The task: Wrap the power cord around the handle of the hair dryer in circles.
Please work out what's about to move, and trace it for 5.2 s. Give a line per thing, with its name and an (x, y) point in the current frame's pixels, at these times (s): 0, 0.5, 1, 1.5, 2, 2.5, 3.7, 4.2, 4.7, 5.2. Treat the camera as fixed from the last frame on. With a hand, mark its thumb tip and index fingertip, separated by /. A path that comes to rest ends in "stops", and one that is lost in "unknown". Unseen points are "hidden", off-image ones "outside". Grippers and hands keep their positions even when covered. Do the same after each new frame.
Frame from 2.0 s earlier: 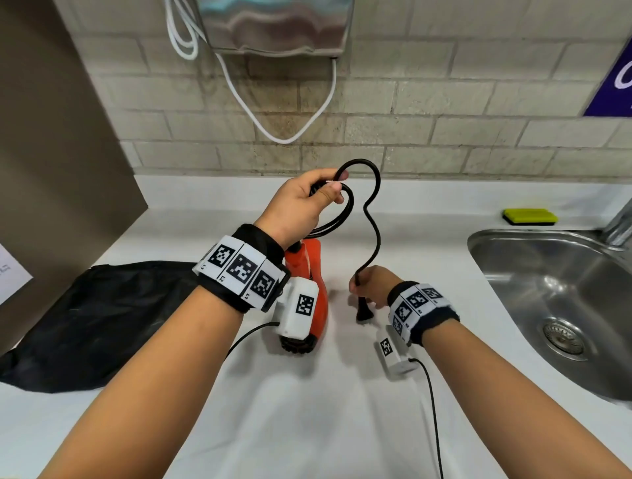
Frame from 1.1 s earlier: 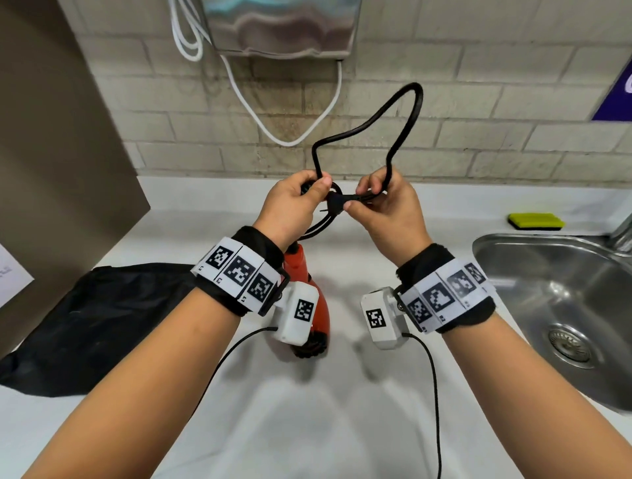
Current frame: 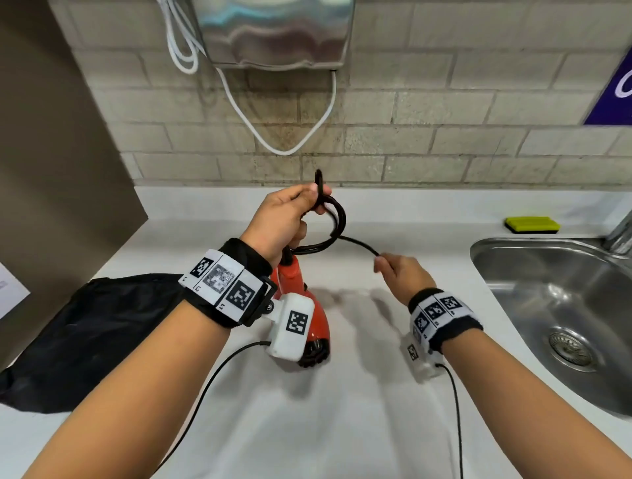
orange hair dryer with black power cord: (297, 291) (307, 294) (308, 292) (305, 289) (304, 293) (313, 301) (298, 290) (296, 285) (304, 294) (300, 287)
left hand: (313, 186)/(330, 193) (338, 195)/(346, 210) (337, 192)/(349, 205) (347, 203)/(349, 210) (319, 196)/(334, 201) (348, 219)/(352, 231) (311, 185)/(327, 183) (314, 181)/(327, 181) (339, 188)/(357, 196) (316, 183)/(333, 185)
right hand: (377, 258)/(376, 272) (373, 212)/(362, 203) (336, 216)/(354, 203) (330, 223)/(342, 206) (350, 215)/(352, 236) (349, 185)/(344, 202) (375, 242)/(365, 239) (346, 208)/(353, 204) (349, 212)/(356, 196) (358, 259)/(357, 272)

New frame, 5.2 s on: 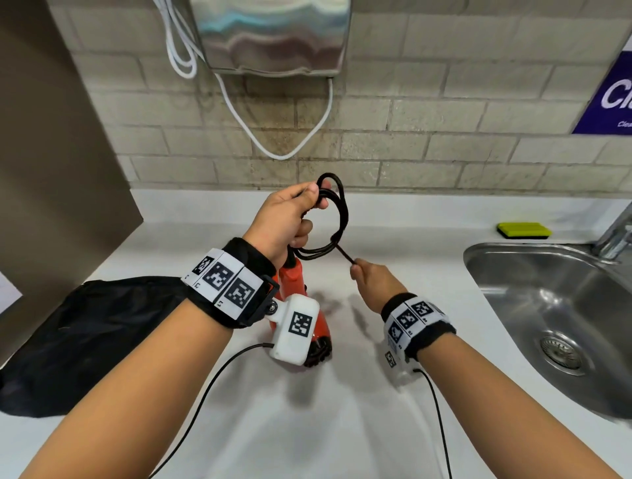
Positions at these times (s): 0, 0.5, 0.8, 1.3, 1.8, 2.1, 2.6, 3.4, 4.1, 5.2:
left hand: (312, 187)/(329, 189) (324, 192)/(336, 186) (333, 192)/(343, 203) (346, 196)/(347, 205) (335, 200)/(344, 195) (357, 218)/(364, 221) (325, 191)/(336, 190) (325, 188)/(334, 182) (331, 189)/(350, 193) (310, 179)/(325, 191)
right hand: (353, 263)/(353, 276) (369, 200)/(355, 199) (338, 206)/(349, 204) (330, 215)/(339, 217) (364, 197)/(362, 218) (362, 166)/(356, 186) (367, 269)/(366, 274) (332, 227)/(340, 223) (341, 216)/(332, 212) (359, 251)/(350, 261)

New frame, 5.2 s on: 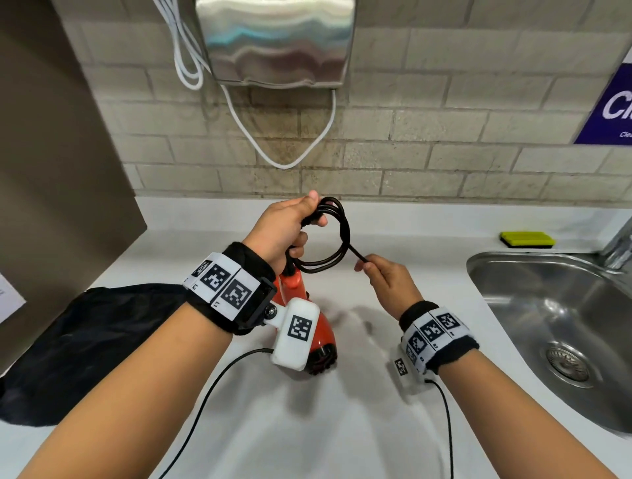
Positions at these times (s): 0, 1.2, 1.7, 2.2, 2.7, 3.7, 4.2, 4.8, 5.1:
orange hair dryer with black power cord: (295, 297) (307, 301) (298, 301) (304, 306) (300, 301) (306, 300) (303, 298) (305, 303) (305, 306)
left hand: (314, 189)/(329, 201) (353, 213)/(356, 219) (333, 198)/(338, 206) (357, 229)/(362, 217) (334, 211)/(340, 202) (340, 202)/(353, 207) (339, 204)/(350, 201) (345, 205)/(352, 202) (346, 211)/(357, 213)
right hand: (362, 260)/(353, 270) (326, 243)/(345, 211) (360, 234)/(362, 249) (366, 188)/(363, 203) (364, 240)/(357, 242) (339, 225)/(358, 222) (348, 232)/(348, 222) (361, 204)/(353, 203) (337, 234)/(359, 219)

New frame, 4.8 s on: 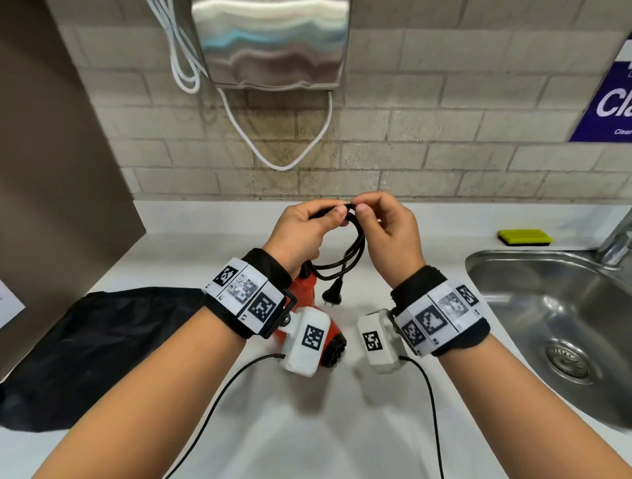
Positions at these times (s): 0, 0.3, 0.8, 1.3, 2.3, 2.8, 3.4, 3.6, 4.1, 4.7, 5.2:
left hand: (342, 205)/(349, 202) (343, 211)/(355, 213) (342, 207)/(347, 208) (357, 224)/(358, 218) (330, 207)/(336, 197) (346, 220)/(356, 215) (330, 207)/(339, 214) (337, 210)/(351, 207) (349, 216)/(362, 217) (351, 218)/(354, 213) (348, 223)/(348, 215)
right hand: (358, 204)/(350, 203) (335, 234)/(356, 219) (342, 234)/(332, 257) (376, 197)/(368, 213) (375, 221)/(372, 217) (351, 234)/(363, 219) (365, 247)/(354, 255) (370, 222)/(361, 211) (350, 238)/(369, 223) (360, 224)/(348, 237) (366, 206)/(358, 219)

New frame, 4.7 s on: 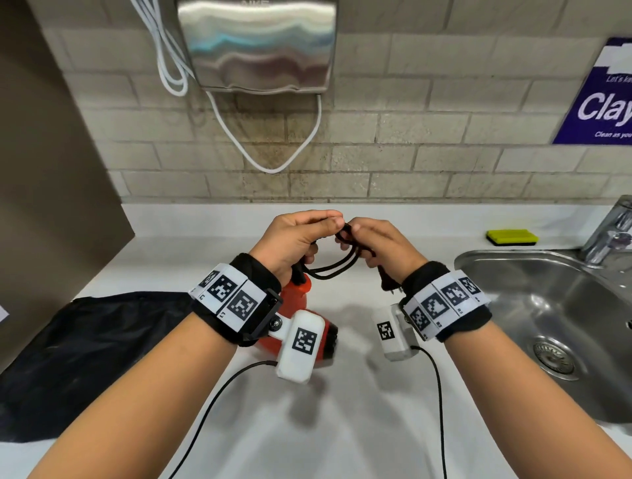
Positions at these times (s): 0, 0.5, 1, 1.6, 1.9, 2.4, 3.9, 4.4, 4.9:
left hand: (340, 221)/(342, 216) (337, 226)/(336, 218) (351, 229)/(357, 237) (336, 214)/(342, 205) (326, 206)/(335, 199) (330, 207)/(351, 204) (344, 225)/(346, 219) (343, 219)/(349, 213) (335, 214)/(347, 205)
right hand: (348, 227)/(337, 239) (354, 209)/(346, 222) (352, 208)/(345, 214) (364, 213)/(355, 214) (361, 217)/(354, 216) (332, 236)/(354, 210) (347, 205)/(351, 212) (357, 209)/(345, 207) (328, 249)/(343, 229)

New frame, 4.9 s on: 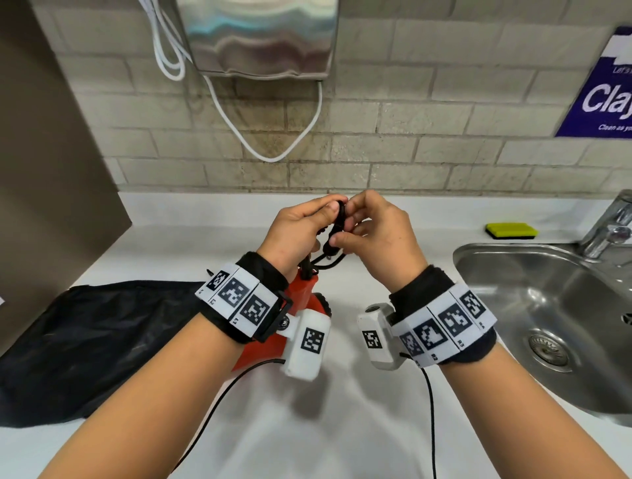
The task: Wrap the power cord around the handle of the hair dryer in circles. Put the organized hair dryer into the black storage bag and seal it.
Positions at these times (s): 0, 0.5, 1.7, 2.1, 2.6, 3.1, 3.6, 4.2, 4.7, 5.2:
orange hair dryer with black power cord: (302, 303) (291, 300) (292, 304) (288, 306) (290, 310) (296, 317) (322, 303) (335, 303) (335, 314) (334, 316)
left hand: (335, 203)/(347, 194) (325, 196)/(344, 200) (344, 224)/(350, 215) (336, 221)/(344, 235) (334, 223)/(341, 233) (346, 231)/(354, 241) (311, 224)/(315, 227) (262, 292)/(275, 308) (276, 327)/(279, 336) (266, 342)/(269, 338)
right hand: (327, 239)/(342, 218) (320, 226)/(335, 212) (335, 230)/(340, 213) (333, 232)/(344, 192) (331, 344)/(316, 293) (292, 340)/(284, 309) (329, 336)/(342, 288) (350, 338)/(361, 280) (355, 336)/(351, 280) (351, 332)/(350, 278)

